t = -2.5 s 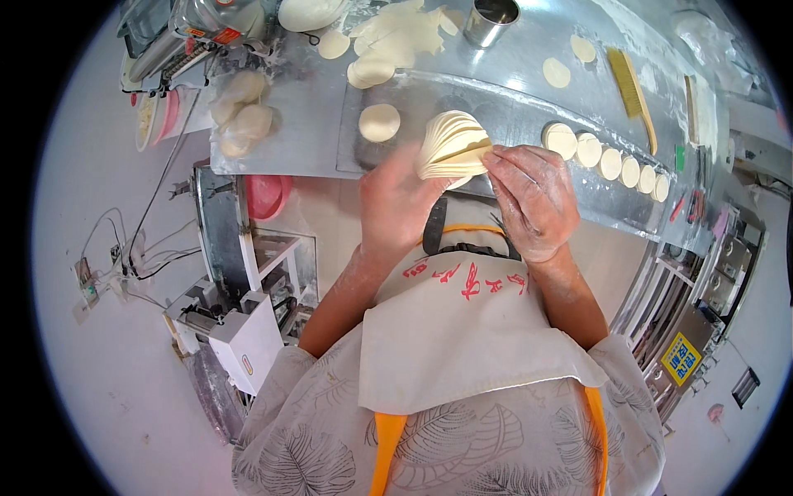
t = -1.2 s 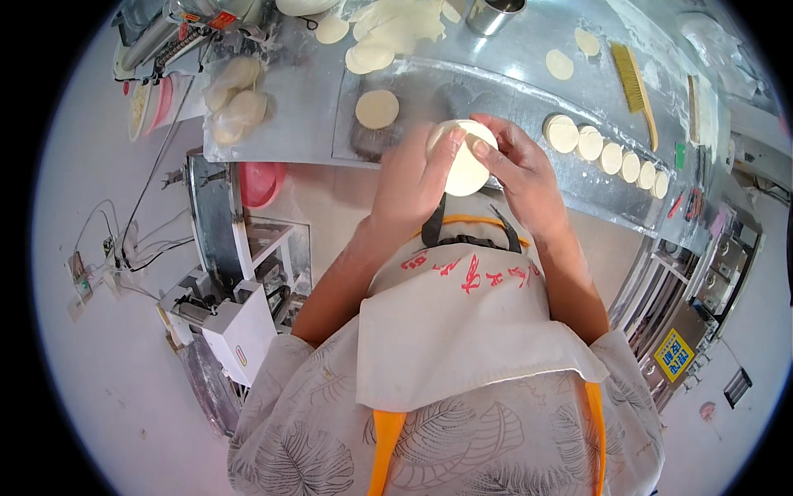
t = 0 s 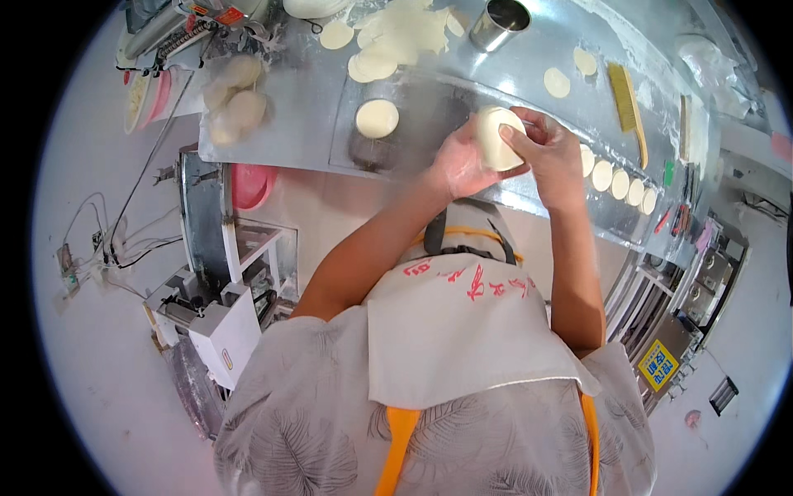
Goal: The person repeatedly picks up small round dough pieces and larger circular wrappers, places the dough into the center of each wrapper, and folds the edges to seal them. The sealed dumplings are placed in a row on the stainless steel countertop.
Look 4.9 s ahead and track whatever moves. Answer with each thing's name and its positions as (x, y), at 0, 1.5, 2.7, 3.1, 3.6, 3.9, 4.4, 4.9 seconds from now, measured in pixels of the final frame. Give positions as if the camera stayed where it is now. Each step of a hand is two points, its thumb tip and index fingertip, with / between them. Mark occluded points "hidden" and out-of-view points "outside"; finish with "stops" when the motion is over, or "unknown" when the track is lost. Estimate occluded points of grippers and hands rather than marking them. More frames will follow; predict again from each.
stack of round dough wrappers: (499, 138) (496, 124) (536, 119) (564, 114) (546, 110) (538, 105) (551, 140) (567, 144)
wooden brush with yellow bristles: (628, 108) (628, 108) (632, 95) (636, 109) (631, 99) (614, 89) (622, 93) (622, 93)
left hand: (473, 114)/(518, 124) (443, 93)/(510, 133) (531, 134)/(527, 112) (557, 128)/(555, 104) (538, 125)/(535, 104) (540, 108)/(529, 92) (556, 135)/(548, 121) (469, 138)/(470, 135)
right hand: (508, 131)/(511, 119) (514, 150)/(519, 125) (643, 140)/(641, 133) (660, 159)/(658, 147) (656, 145)/(649, 135) (620, 106)/(611, 113) (579, 125)/(553, 121) (578, 143)/(571, 130)

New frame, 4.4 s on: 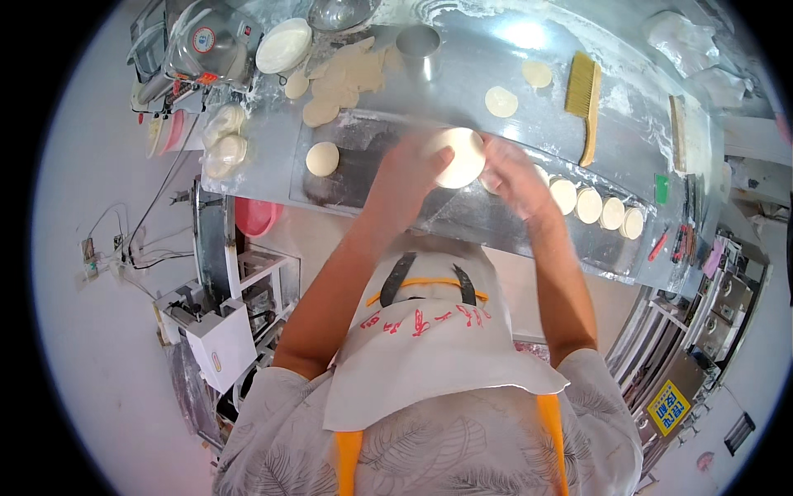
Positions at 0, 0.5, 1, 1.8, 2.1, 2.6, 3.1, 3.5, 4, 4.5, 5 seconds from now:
stack of round dough wrappers: (456, 157) (453, 157) (398, 183) (398, 170) (440, 151) (386, 190) (380, 182) (419, 189) (395, 213) (381, 196) (412, 201)
left hand: (447, 151)/(449, 138) (355, 167)/(368, 165) (363, 126)/(392, 132) (387, 185)/(384, 167) (356, 160)/(377, 173) (351, 107)/(402, 121) (374, 199)/(375, 164) (308, 163)/(342, 178) (330, 135)/(362, 143) (379, 213)/(383, 180) (316, 157)/(345, 159)
right hand: (488, 137)/(471, 139) (458, 154)/(460, 142) (397, 175)/(409, 158) (412, 168)/(412, 156) (441, 148)/(446, 135) (391, 192)/(395, 159) (393, 189)/(398, 153) (425, 185)/(423, 156) (396, 200)/(402, 173) (386, 197)/(389, 165) (410, 194)/(410, 162)

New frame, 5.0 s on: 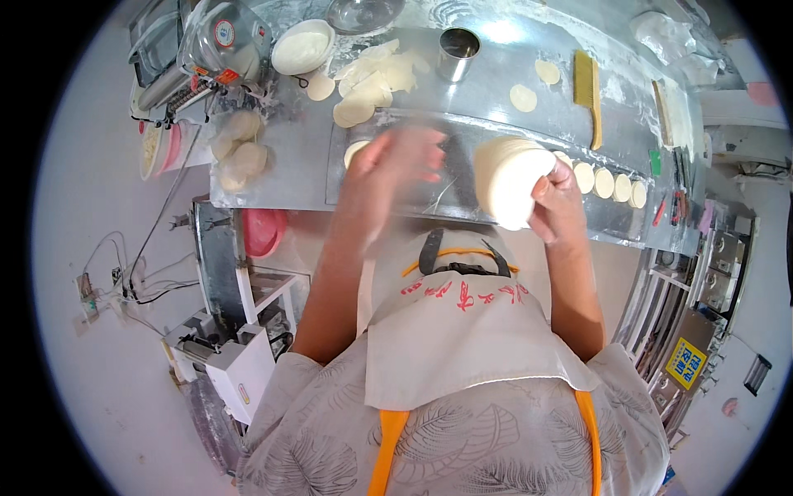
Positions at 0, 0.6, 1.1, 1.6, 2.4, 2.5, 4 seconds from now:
stack of round dough wrappers: (513, 180) (464, 185) (487, 179) (502, 152) (494, 159) (499, 159) (518, 170)
left hand: (424, 140)/(438, 146) (430, 97)/(473, 117) (469, 191)/(472, 159) (426, 161)/(438, 165) (454, 142)/(487, 136) (472, 157)/(492, 141) (466, 182)/(468, 179)
right hand: (516, 173)/(503, 147) (477, 189)/(475, 157) (493, 187)/(496, 148) (511, 159)/(508, 142) (513, 164)/(504, 141) (518, 163)/(509, 139) (507, 147)/(478, 133)

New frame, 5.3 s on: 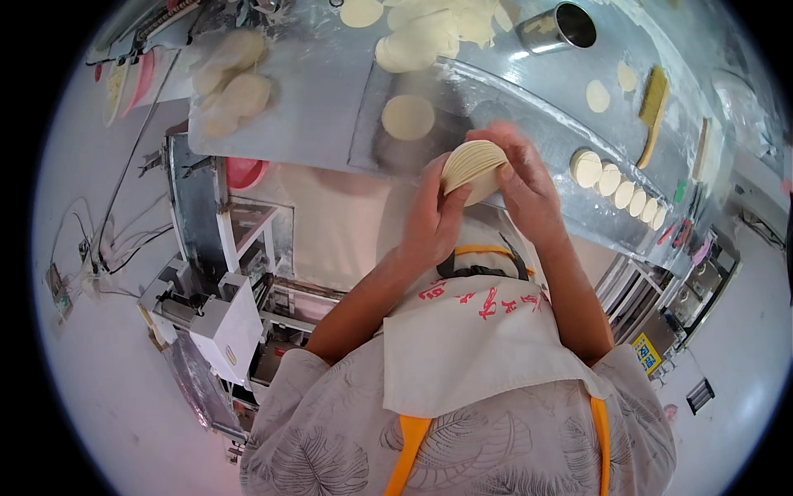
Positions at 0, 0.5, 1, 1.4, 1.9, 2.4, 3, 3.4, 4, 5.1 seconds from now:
stack of round dough wrappers: (475, 171) (432, 139) (405, 119) stops
stack of round dough wrappers: (586, 167) (586, 167) (586, 167) (586, 167) (576, 164) (532, 198) (573, 214) (621, 229) (584, 190) (580, 217)
left hand: (464, 187)/(456, 154) (424, 144)/(426, 150) (401, 128)/(398, 142) (387, 136)/(390, 157) (484, 215)/(482, 224) (521, 210)/(523, 206) (571, 225)/(562, 209) (623, 221)/(611, 203) (575, 170)/(576, 159) (573, 239)/(573, 199)
right hand: (500, 163)/(492, 129) (440, 126)/(438, 116) (415, 112)/(417, 99) (474, 127)/(477, 114) (580, 163)/(583, 145) (542, 196)/(546, 181) (595, 214)/(577, 193) (630, 234)/(640, 202) (616, 210)/(625, 210) (600, 243)/(626, 241)

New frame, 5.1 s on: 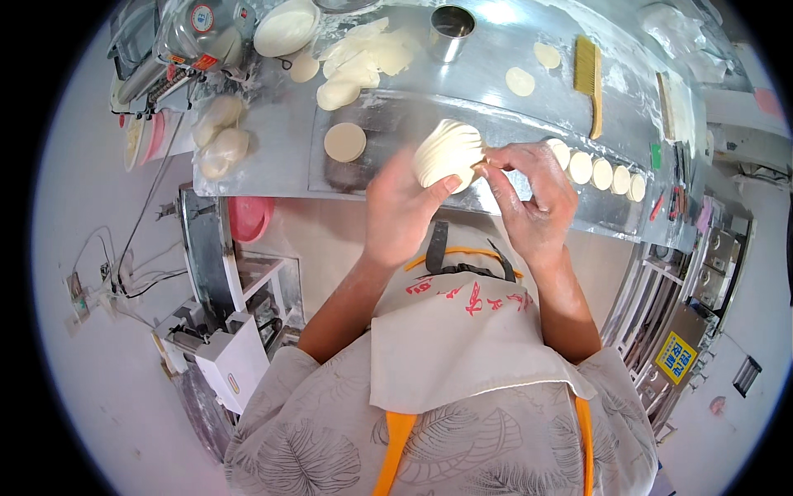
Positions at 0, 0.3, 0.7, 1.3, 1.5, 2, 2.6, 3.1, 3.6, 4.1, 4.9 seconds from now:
stack of round dough wrappers: (449, 154) (467, 158) (479, 163) (430, 161) (404, 155) (403, 168) (404, 165) (432, 162) (478, 146) (509, 143) (557, 140)
wooden brush with yellow bristles: (590, 78) (590, 78) (590, 78) (590, 78) (590, 78) (590, 78) (590, 78) (590, 78) (590, 78) (560, 127) (569, 82)
thin stack of round dough wrappers: hidden hidden hidden (507, 148) (523, 137) (491, 152) stops
single round dough wrapper: hidden hidden hidden hidden (449, 181) (442, 186) (407, 167) hidden hidden hidden hidden
left hand: (454, 178)/(444, 144) (464, 180)/(455, 146) (471, 183)/(461, 144) (414, 154)/(426, 142) (389, 153)/(399, 141) (388, 167)/(394, 155) (404, 174)/(401, 145) (420, 166)/(426, 146) (458, 159)/(453, 143) (512, 108)/(510, 100) (545, 118)/(538, 126)
right hand: (483, 173)/(493, 152) (498, 184)/(512, 172) (502, 191)/(509, 179) (518, 139)/(512, 135) (529, 133)/(532, 125) (444, 197)/(441, 176) (447, 130)/(450, 117) (469, 152)/(473, 137) (593, 105)/(600, 105) (607, 168)/(603, 152) (557, 131)/(561, 130)

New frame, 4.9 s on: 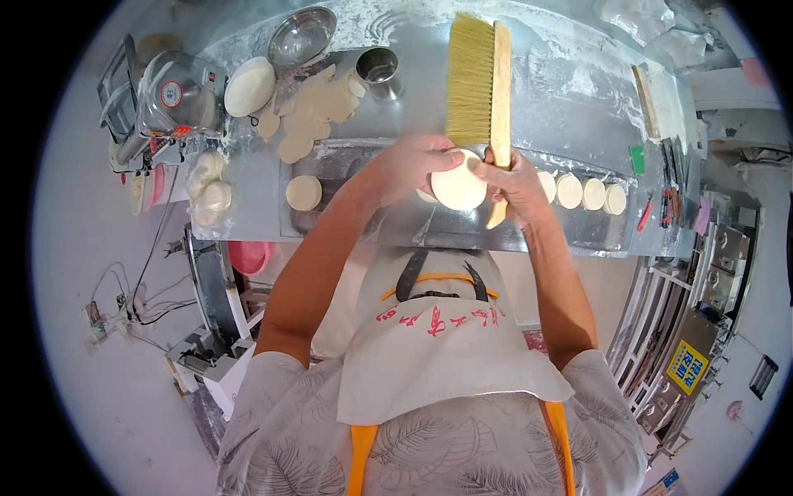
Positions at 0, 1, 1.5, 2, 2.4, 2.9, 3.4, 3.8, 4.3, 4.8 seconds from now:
stack of round dough wrappers: (458, 180) (427, 173) (423, 176) (437, 185) (411, 183) (398, 187) (405, 189) (400, 168) (398, 177) (409, 177)
wooden brush with yellow bristles: (487, 105) (465, 142) (545, 92) stops
left hand: (458, 154)/(462, 160) (426, 180)/(427, 165) (418, 183)/(409, 165) (422, 189)/(424, 180) (393, 187)/(396, 175) (385, 191)/(379, 181) (316, 151)/(362, 159) (362, 143)/(409, 140) (364, 142)/(415, 142) (369, 155)/(420, 155)
right hand: (475, 164)/(489, 159) (522, 175)/(527, 191) (549, 121)/(562, 113) (471, 143)/(420, 157) (452, 141)/(402, 158) (446, 142)/(397, 166) (414, 179)/(404, 161) (401, 167)/(402, 156) (408, 168)/(406, 157) (407, 171)/(420, 165)

